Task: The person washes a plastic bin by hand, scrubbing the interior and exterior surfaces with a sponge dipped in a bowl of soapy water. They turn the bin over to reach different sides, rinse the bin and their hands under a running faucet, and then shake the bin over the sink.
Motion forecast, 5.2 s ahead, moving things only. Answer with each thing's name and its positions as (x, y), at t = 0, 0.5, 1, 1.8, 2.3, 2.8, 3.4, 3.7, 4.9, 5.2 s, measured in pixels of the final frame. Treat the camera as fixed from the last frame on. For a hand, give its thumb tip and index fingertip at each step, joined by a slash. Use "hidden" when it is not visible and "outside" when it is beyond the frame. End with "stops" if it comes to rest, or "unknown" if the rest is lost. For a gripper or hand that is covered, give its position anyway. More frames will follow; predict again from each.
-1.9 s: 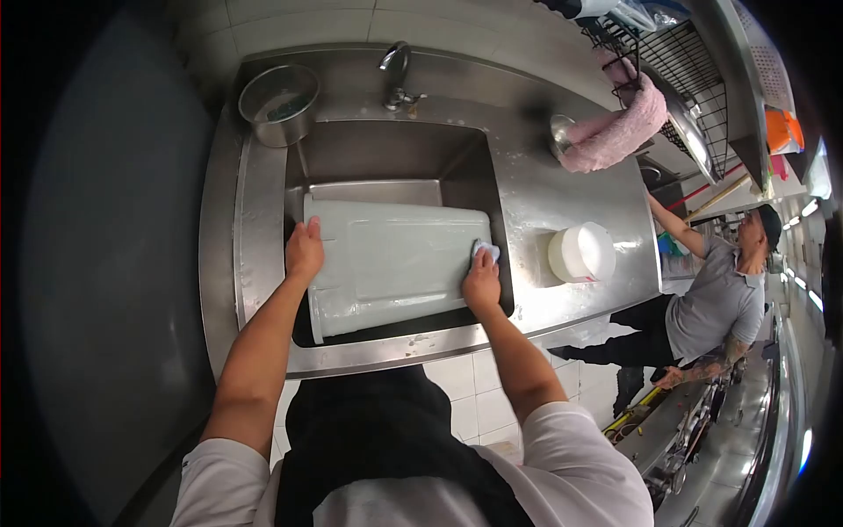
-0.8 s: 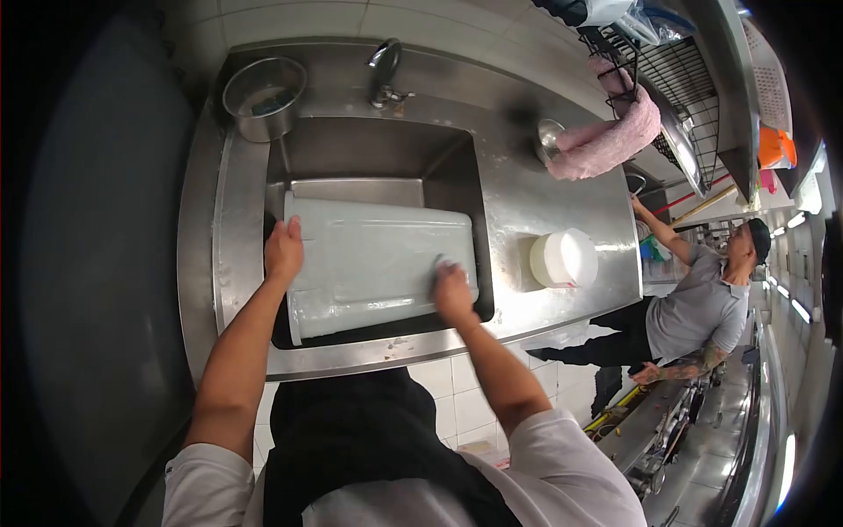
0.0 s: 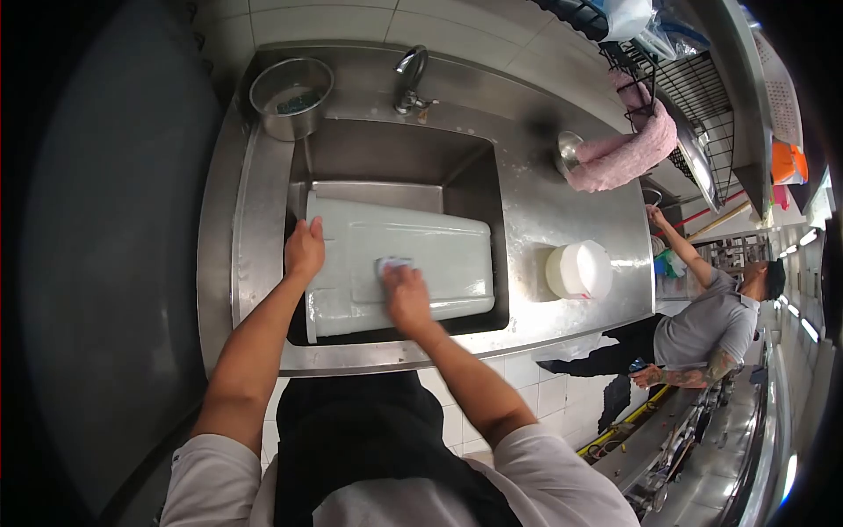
light grey plastic bin: (396, 263) (396, 266) (397, 266) (397, 266) (397, 267) (398, 265) (396, 265) (398, 266) (391, 235) (379, 233)
pale blue sponge: (393, 267) (439, 275) (437, 254) (457, 218) (483, 286) (480, 292) (600, 258) (589, 285) (427, 315) (413, 317)
left hand: (318, 215)/(309, 226) (317, 215)/(307, 225) (315, 214)/(305, 224) (316, 215)/(305, 223) (316, 214)/(303, 221) (316, 215)/(304, 223) (314, 214)/(298, 219) (319, 253)/(293, 252) (318, 180)/(299, 177) (314, 169)/(298, 163)
right hand: (397, 282)/(395, 261) (438, 295)/(441, 270) (438, 270)/(446, 246) (443, 230)/(448, 210) (474, 303)/(475, 282) (474, 298)/(473, 289) (601, 261)/(601, 250) (580, 272)/(573, 269) (443, 265)/(442, 243) (428, 317)/(419, 311)

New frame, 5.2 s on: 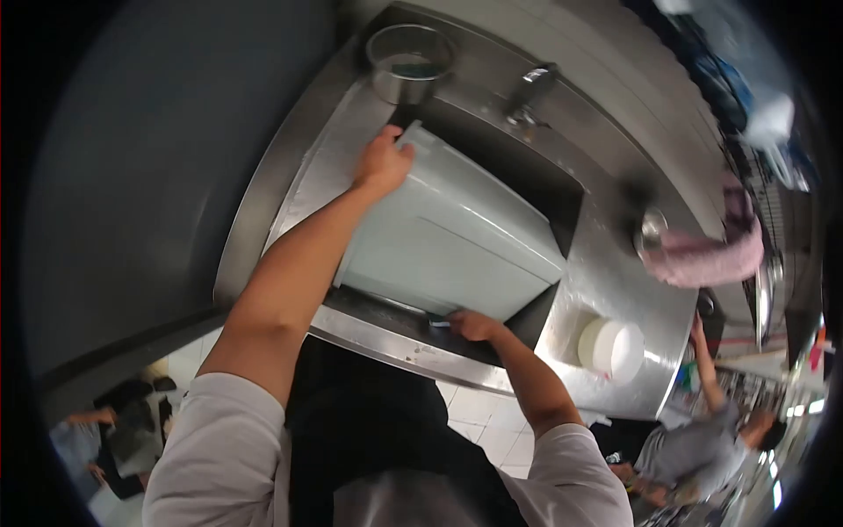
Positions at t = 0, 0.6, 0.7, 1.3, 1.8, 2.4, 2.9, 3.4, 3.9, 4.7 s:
light grey plastic bin: (445, 231) (453, 218) (456, 218) (466, 243) (468, 245) (453, 247) (446, 256) stops
pale blue sponge: (440, 323) (440, 322) (439, 326) (558, 246) (434, 173) (534, 232) (490, 274) (527, 267) (523, 279) (461, 301)
left hand: (408, 141)/(394, 128) (412, 132)/(394, 129) (410, 135)/(390, 133) (414, 148)/(395, 153) (404, 151)/(387, 155) (409, 137)/(393, 143) (387, 196)/(372, 194) (384, 202)/(369, 204) stops
right hand: (454, 329)/(448, 319) (450, 330)/(449, 326) (447, 331)/(446, 327) (549, 249)/(560, 227) (435, 195)/(454, 172) (516, 239)/(540, 234) (486, 283)/(499, 268) (520, 267)/(531, 261) (514, 288)/(524, 280) (456, 310)/(460, 310)

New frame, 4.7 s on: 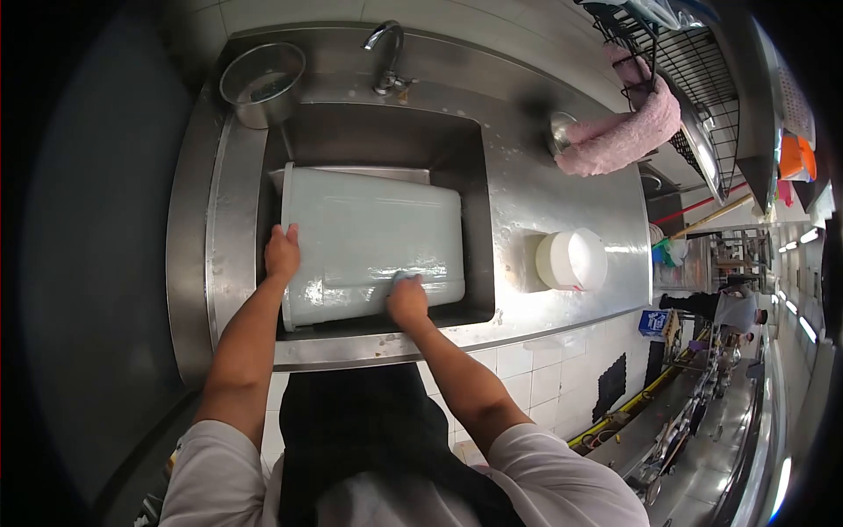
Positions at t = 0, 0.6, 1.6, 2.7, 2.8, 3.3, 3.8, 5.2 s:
light grey plastic bin: (371, 245) (372, 244) (380, 249) (344, 218) (341, 216) (341, 195) (329, 191) (329, 191)
pale blue sponge: (402, 279) (441, 283) (562, 247) hidden hidden hidden hidden hidden
left hand: (294, 221)/(284, 230) (294, 221)/(283, 230) (293, 223)/(277, 226) (289, 235)/(279, 238) (289, 234)/(280, 237) (288, 213)/(280, 218) (297, 181)/(286, 171) (314, 102)/(324, 95)
right hand: (403, 289)/(408, 288) (441, 285)/(443, 287) (560, 253)/(560, 251) (403, 86)/(405, 77) (405, 87)/(407, 83) (393, 114)/(399, 117) (313, 112)/(311, 120) (325, 86)/(316, 87)

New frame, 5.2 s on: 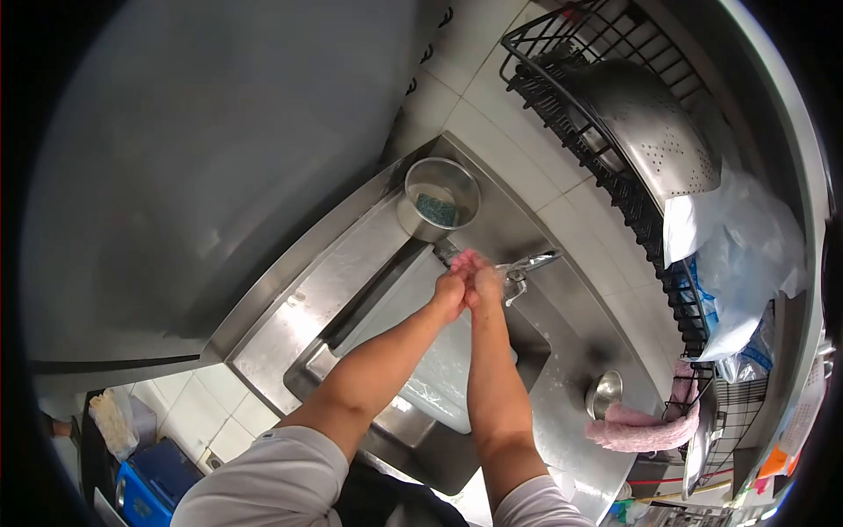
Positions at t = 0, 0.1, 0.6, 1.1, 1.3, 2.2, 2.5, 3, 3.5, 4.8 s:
light grey plastic bin: (424, 345) (424, 345) (424, 345) (424, 345) (424, 345) (410, 395) (418, 368) (419, 360) (419, 360) (443, 363)
left hand: (462, 257)/(472, 257) (455, 262)/(464, 264) (455, 276)/(454, 275) (464, 275)/(459, 268) (387, 321)/(372, 309) (422, 279)/(404, 270) (413, 270)/(413, 251) (433, 282)/(440, 268) (494, 305)/(483, 289) (368, 346)/(355, 344)
right hand: (478, 251)/(471, 245) (479, 255)/(472, 251) (481, 255)/(469, 254) (497, 249)/(484, 251) (505, 246)/(491, 246) (485, 245)/(473, 248) (482, 255)/(470, 255) (485, 250)/(474, 251) (477, 267)/(473, 265) (486, 330)/(484, 329)

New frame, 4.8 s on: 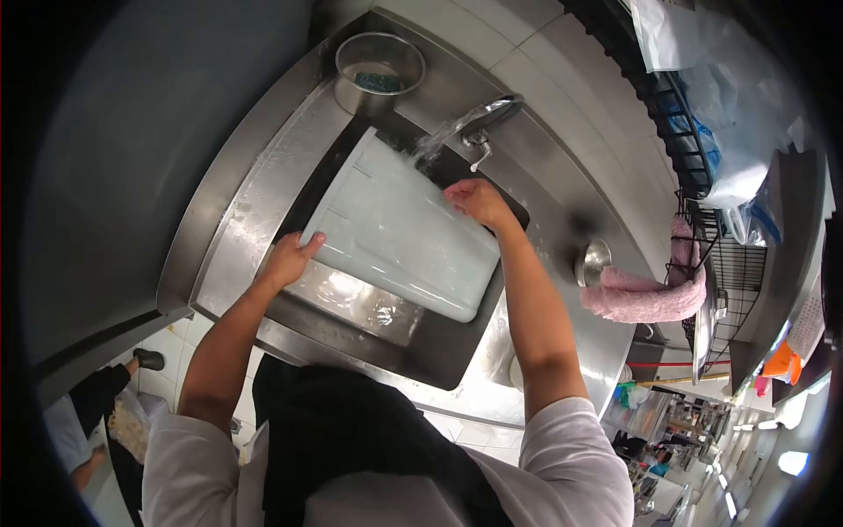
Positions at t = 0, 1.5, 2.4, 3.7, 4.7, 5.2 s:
light grey plastic bin: (402, 231) (439, 254) hidden hidden (418, 245) (415, 236)
pale blue sponge: hidden (564, 339) (462, 287) (499, 256) (475, 316) (448, 277)
left hand: (324, 237)/(312, 241) (397, 245)/(404, 212) unknown
right hand: (452, 198)/(450, 197) (547, 328)/(557, 323) (457, 286)/(459, 285) (489, 258)/(491, 257) (455, 312)/(460, 306) (439, 279)/(439, 269)

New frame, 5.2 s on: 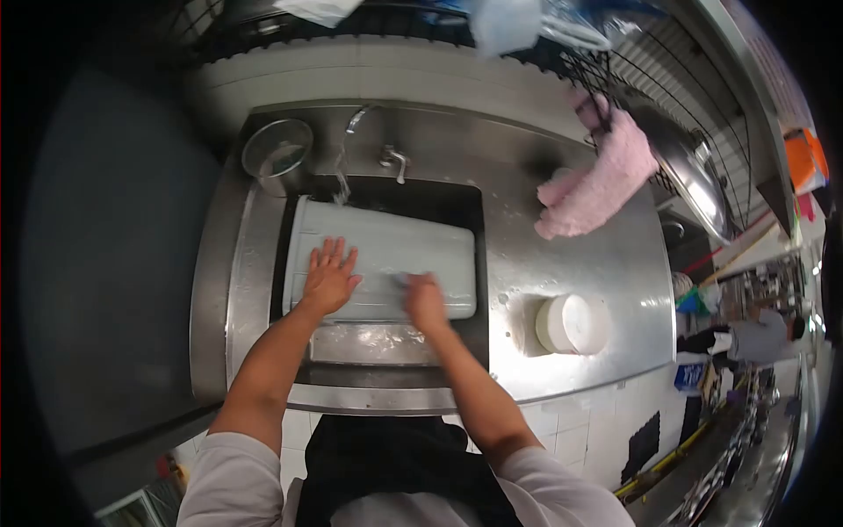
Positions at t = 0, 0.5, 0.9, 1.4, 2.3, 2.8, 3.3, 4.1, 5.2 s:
light grey plastic bin: (378, 263) (375, 260) (375, 260) (359, 259) (368, 283) (361, 275) (361, 276) (359, 273) (353, 294)
pale blue sponge: (406, 282) (584, 315) (560, 327) hidden hidden hidden hidden hidden hidden
left hand: (356, 274)/(352, 247) (350, 181)/(351, 181) (321, 220)/(317, 216) (297, 293)/(290, 299) (317, 227)/(308, 221) (344, 195)/(351, 201) (307, 280)/(290, 271) (301, 278)/(295, 289) (309, 241)/(300, 242)
right hand: (414, 288)/(411, 279) (590, 305)/(595, 292) (373, 202)/(370, 199) (326, 165)/(324, 172) (323, 185)/(320, 191) (322, 175)/(320, 185) (331, 201)/(333, 203) (334, 255)/(338, 254) (327, 153)/(321, 161)

